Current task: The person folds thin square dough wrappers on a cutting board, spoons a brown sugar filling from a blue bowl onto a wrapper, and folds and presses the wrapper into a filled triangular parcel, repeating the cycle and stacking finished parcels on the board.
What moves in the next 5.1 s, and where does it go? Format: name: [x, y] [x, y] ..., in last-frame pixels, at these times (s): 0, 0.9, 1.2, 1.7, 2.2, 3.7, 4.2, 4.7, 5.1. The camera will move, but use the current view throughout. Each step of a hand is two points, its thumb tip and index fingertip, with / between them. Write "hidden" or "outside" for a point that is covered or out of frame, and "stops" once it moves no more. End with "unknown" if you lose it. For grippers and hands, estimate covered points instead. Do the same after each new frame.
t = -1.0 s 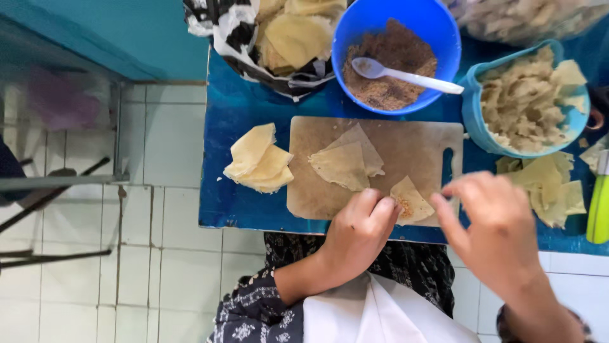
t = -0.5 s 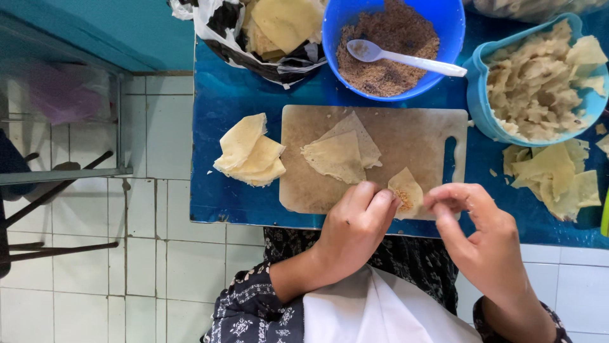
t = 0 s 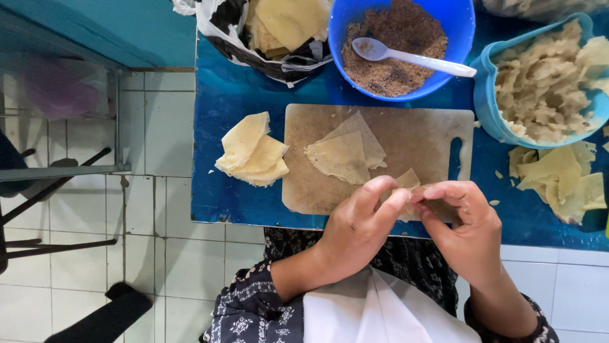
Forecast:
thin dough wrapper: [408, 193] [403, 192] [406, 188] [408, 183] [413, 179] hidden hidden hidden hidden
thin dough wrapper: [341, 157] [341, 157] [341, 157] [341, 157] [341, 157] [341, 157] [346, 153] [404, 183] [402, 186]
left hand: [394, 211]/[406, 191] [388, 222]/[393, 202] [393, 205]/[395, 193] [397, 198]/[391, 194] [401, 203]/[417, 184] [317, 144]/[309, 124] [330, 125]/[323, 122] [366, 179]/[359, 163] [376, 190]/[379, 181]
right hand: [422, 205]/[431, 193] [416, 207]/[424, 204] [414, 207]/[415, 198] [416, 197]/[420, 187] [409, 199]/[414, 182] unknown

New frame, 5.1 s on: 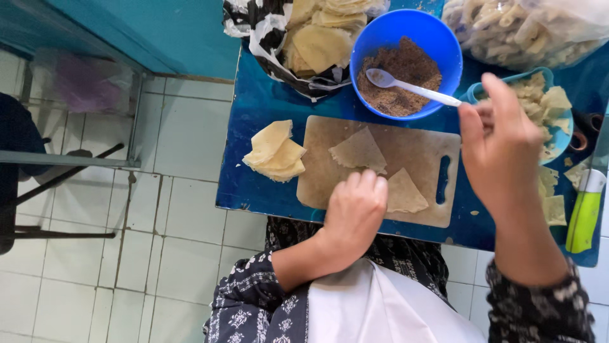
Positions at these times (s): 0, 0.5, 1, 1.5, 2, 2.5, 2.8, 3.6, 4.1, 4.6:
white plastic spoon: [411, 88] [398, 70] [412, 60] [429, 69] [464, 174] [412, 225] [436, 205] [408, 87] stops
thin dough wrapper: [404, 193] [404, 193] [404, 193] [404, 193] [404, 193] [404, 193] [404, 193] [396, 190] [393, 187] [400, 180]
left hand: [375, 198]/[378, 190] [383, 199]/[387, 190] [376, 196]/[381, 171] [375, 196]/[378, 172] [366, 198]/[369, 172] [370, 200]/[372, 172] [383, 203]/[381, 168] [384, 199]/[381, 190] [383, 200]/[381, 183] [384, 205]/[387, 195]
right hand: [460, 113]/[475, 94] [391, 70]/[404, 66] [416, 55]/[418, 53] [464, 46]/[445, 60] [513, 166]/[492, 177] [420, 261]/[428, 248] [437, 253]/[445, 232] [423, 212]/[431, 208] [411, 193]/[414, 180] [416, 202]/[414, 193]

